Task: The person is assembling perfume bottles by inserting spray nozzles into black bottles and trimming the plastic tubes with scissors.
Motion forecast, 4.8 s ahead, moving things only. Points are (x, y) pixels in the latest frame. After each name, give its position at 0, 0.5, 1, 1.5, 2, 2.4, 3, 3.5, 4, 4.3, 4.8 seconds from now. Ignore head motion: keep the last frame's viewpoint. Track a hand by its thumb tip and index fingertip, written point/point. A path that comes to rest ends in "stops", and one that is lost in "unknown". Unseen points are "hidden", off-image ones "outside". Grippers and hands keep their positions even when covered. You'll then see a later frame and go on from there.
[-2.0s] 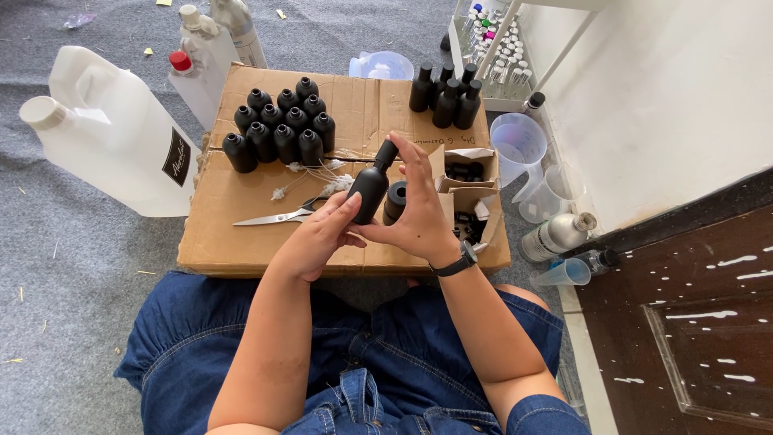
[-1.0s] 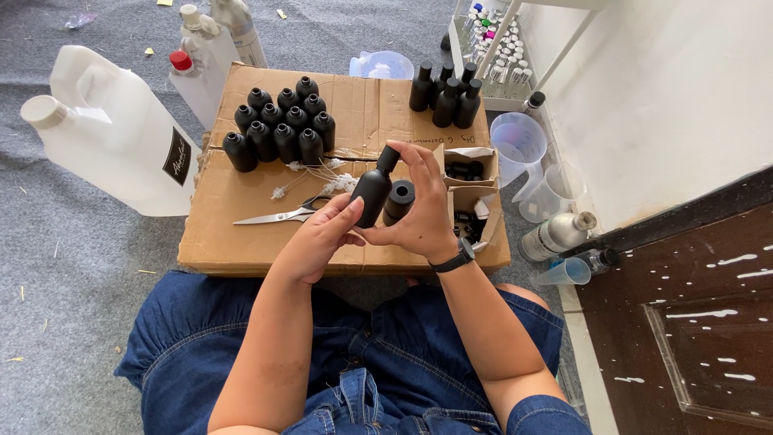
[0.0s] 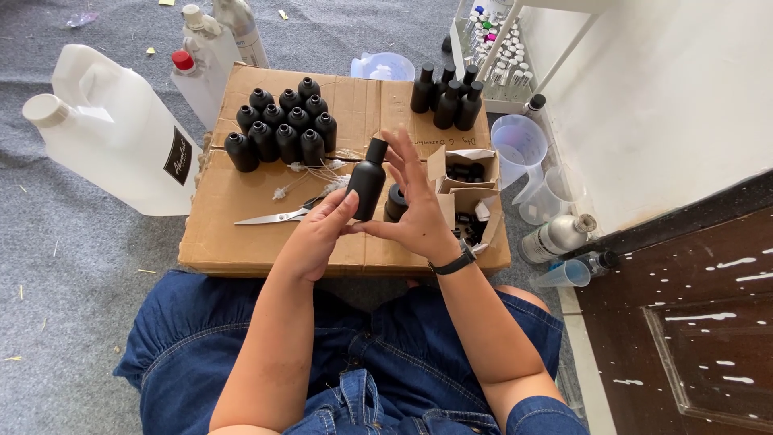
black capped perfume bottle: (367, 182) (364, 169) (353, 186) (338, 183) (316, 162) (309, 150) (314, 143) (313, 165) (318, 176) (314, 176) (322, 173)
left hand: (351, 197)/(365, 187) (359, 191)/(352, 181) (331, 171)/(324, 160) (319, 147)/(321, 135) (297, 119)/(307, 113) (290, 105)/(298, 101) (288, 122)/(304, 98) (319, 182)/(315, 141) (288, 156)/(303, 159) (299, 172)/(300, 149) (309, 180)/(309, 144)
right hand: (353, 228)/(400, 130) (362, 206)/(369, 162) (356, 216)/(366, 168) (324, 209)/(344, 157) (294, 179)/(323, 137) (287, 171)/(316, 131) (319, 163)/(327, 133) (331, 171)/(350, 125) (339, 180)/(347, 165) (341, 184)/(349, 171) (352, 178)/(352, 163)

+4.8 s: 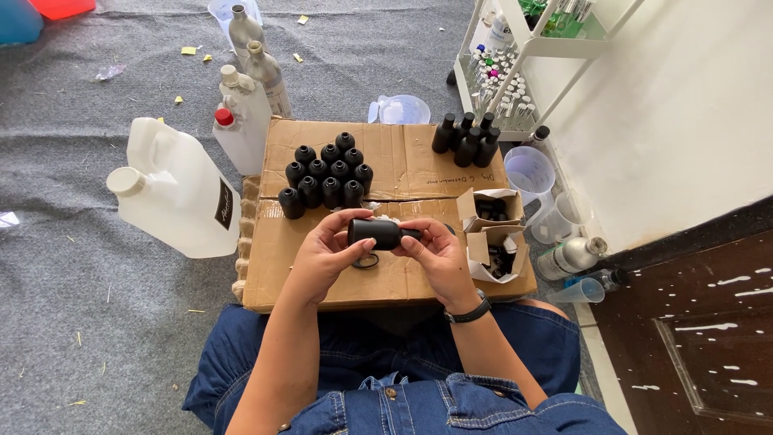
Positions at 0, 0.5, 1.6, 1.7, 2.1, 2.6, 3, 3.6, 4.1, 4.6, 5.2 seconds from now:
black capped perfume bottle: (380, 234) (383, 237) (385, 243) (385, 242) (387, 241) (387, 238) (381, 242) (384, 240) (385, 241) (397, 225) (404, 223)
left hand: (374, 243)/(369, 212) (371, 241)/(367, 215) (375, 250)/(374, 227) (374, 249)/(372, 226) (385, 262)/(373, 223) (381, 249)/(372, 216) (374, 244)/(371, 223) (384, 256)/(372, 220) (375, 244)/(372, 227) (391, 244)/(377, 212) (378, 223)/(391, 227)
right hand: (404, 237)/(402, 223) (404, 240)/(405, 225) (405, 248)/(407, 231) (405, 250)/(407, 232) (412, 239)/(407, 227) (411, 242)/(410, 226) (405, 247)/(407, 231) (410, 240)/(408, 227) (409, 246)/(414, 232) (427, 222)/(429, 202) (429, 204)/(425, 178)

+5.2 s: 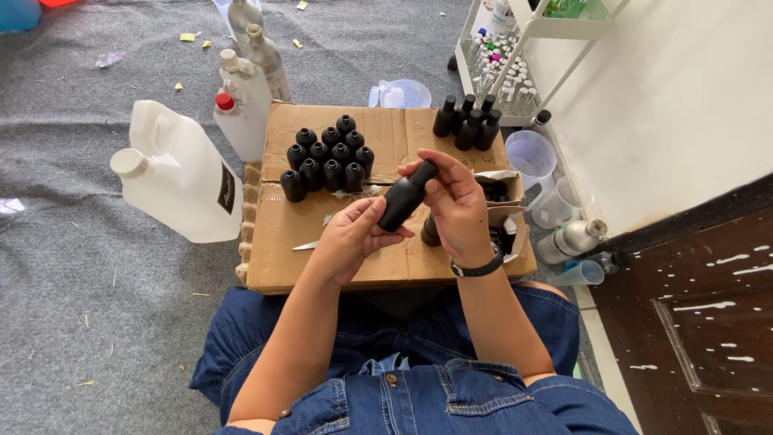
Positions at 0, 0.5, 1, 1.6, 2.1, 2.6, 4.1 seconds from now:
left hand: (379, 199)/(392, 203) (394, 212)/(382, 194) (398, 208)/(405, 204) (398, 215)/(403, 205) (403, 219)/(397, 205) (384, 202)/(404, 209) (395, 208)/(401, 205)
right hand: (429, 179)/(425, 153) (428, 168)/(426, 151) (432, 160)/(420, 150) (425, 162)/(414, 155) (420, 166)/(415, 157) (424, 162)/(420, 153) (408, 164)/(406, 155)

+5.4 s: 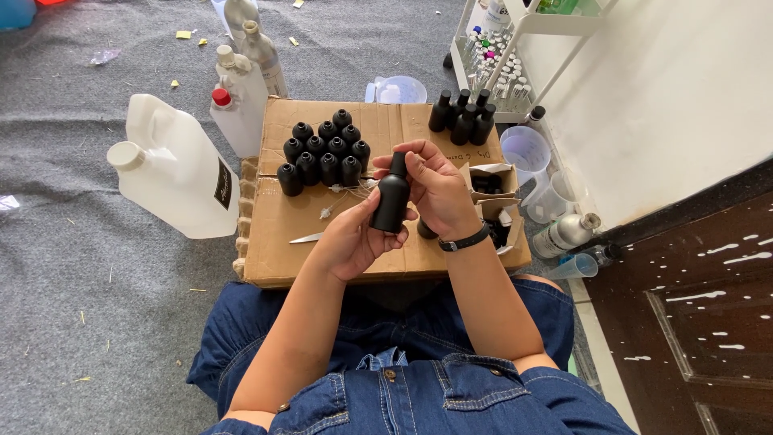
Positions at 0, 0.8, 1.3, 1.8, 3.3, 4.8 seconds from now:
black capped perfume bottle: (391, 196) (391, 198) (390, 198) (390, 200) (376, 181) (381, 180)
left hand: (374, 185)/(401, 197) (375, 186)/(400, 199) (384, 194)/(393, 198) (375, 189)/(397, 202) (364, 187)/(357, 166) (377, 206)/(360, 162)
right hand: (413, 154)/(403, 149) (408, 153)/(399, 149) (399, 159)/(396, 152) (409, 159)/(400, 153) (410, 182)/(413, 164) (415, 174)/(410, 162)

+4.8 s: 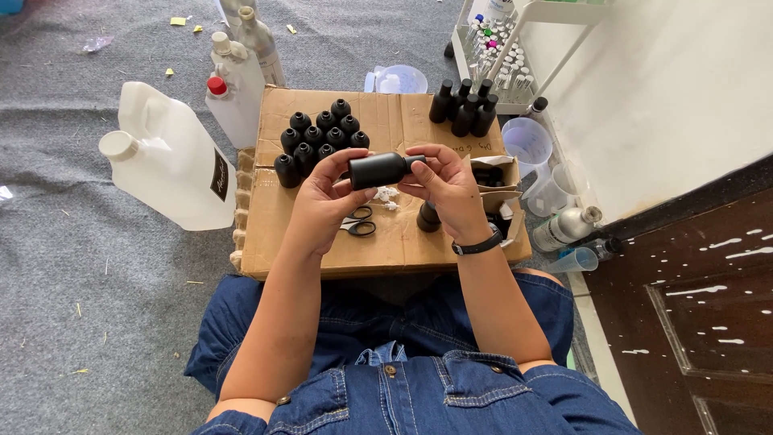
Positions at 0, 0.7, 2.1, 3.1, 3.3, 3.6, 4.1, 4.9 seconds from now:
black capped perfume bottle: (383, 169) (390, 181) (401, 167) (389, 172) stops
left hand: (378, 196)/(362, 150) (385, 204)/(383, 177) (393, 195)/(384, 161) (390, 204)/(378, 127) (392, 204)/(378, 127) (395, 205)/(381, 129) (399, 206)/(381, 131) (405, 209)/(371, 125)
right hand: (417, 163)/(412, 151) (417, 167)/(423, 139) (400, 184)/(407, 130) (382, 193)/(394, 154) (389, 192)/(400, 158) (390, 190)/(393, 161) (384, 193)/(398, 164) (394, 186)/(387, 164)

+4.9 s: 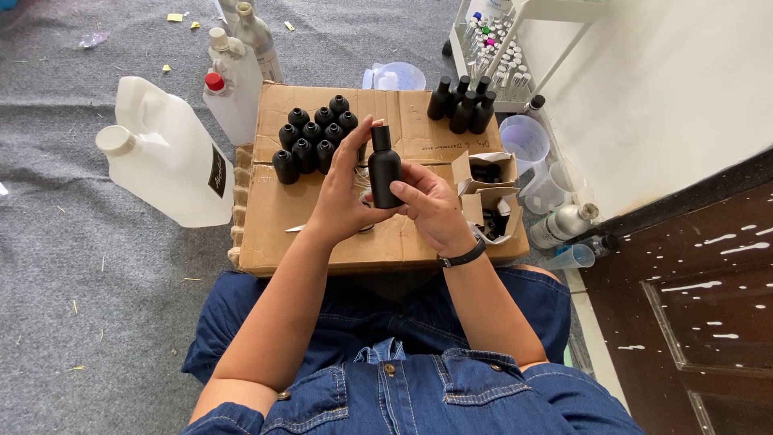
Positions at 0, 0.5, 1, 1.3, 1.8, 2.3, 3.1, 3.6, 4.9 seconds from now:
black capped perfume bottle: (384, 170) (382, 168) (384, 170) (381, 167) (383, 172) (390, 179) (383, 184) (390, 190) (394, 149)
left hand: (404, 206)/(370, 121) (397, 201)/(373, 124) (402, 202)/(377, 126) (396, 201)/(372, 124) (409, 217)/(373, 121) (362, 154)/(362, 136) (369, 153)/(371, 140) (379, 181)/(390, 168) (331, 200)/(324, 190)
right hand: (393, 183)/(386, 161) (381, 191)/(386, 158) (390, 188)/(391, 162) (380, 190)/(385, 161) (394, 187)/(392, 165) (419, 170)/(386, 176) (407, 179)/(380, 188) (410, 178)/(374, 200) (378, 157)/(402, 147)

